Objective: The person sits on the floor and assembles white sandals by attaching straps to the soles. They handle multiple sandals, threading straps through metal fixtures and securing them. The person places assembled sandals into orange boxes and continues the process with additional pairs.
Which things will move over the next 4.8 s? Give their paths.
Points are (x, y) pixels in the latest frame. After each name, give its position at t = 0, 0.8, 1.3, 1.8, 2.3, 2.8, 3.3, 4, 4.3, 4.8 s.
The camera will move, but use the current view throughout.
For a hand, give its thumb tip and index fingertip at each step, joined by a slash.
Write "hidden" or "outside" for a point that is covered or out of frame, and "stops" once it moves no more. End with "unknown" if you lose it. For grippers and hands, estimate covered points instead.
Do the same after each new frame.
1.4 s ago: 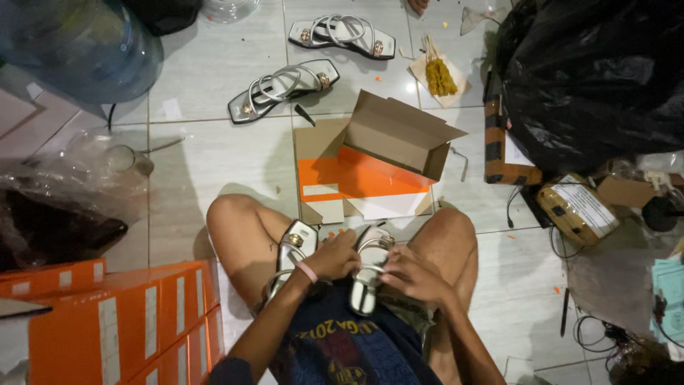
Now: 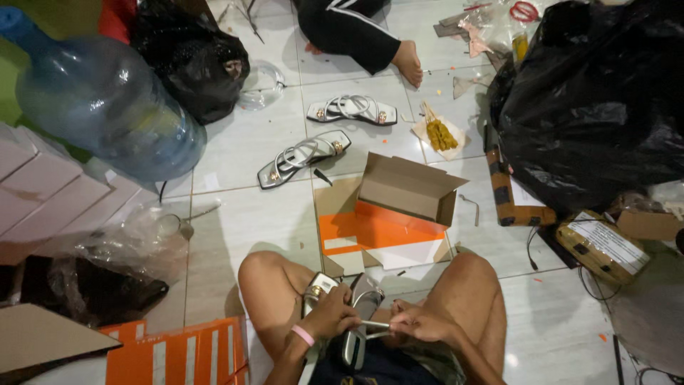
white strappy sandal: (316, 302) (316, 302) (306, 311) (295, 317) (339, 252) (441, 169) (441, 169) hidden hidden hidden
white strappy sandal: (361, 319) (369, 317) (358, 314) (356, 315) (368, 318) (361, 321) (364, 311) (377, 229) (370, 227) (365, 235)
open orange shoebox: (406, 199) (406, 199) (406, 199) (406, 199) (406, 199) (409, 178) (408, 198) (376, 225) (374, 226) (368, 233)
left hand: (358, 324)/(354, 320) (344, 315)/(340, 313) (319, 350)/(286, 303) (309, 359)/(282, 321) (371, 279)/(340, 270) (421, 217)/(410, 203) (383, 213)/(379, 211) (342, 251)/(335, 238) (353, 256)/(344, 242) (349, 264)/(326, 240)
right hand: (392, 328)/(394, 332) (379, 326)/(382, 331) (382, 282)/(382, 273) (365, 277)/(372, 263) (368, 297)/(375, 268) (366, 284)/(370, 269) (371, 284)/(378, 277) (401, 242)/(414, 228) (418, 236)/(425, 224) (412, 243)/(409, 231)

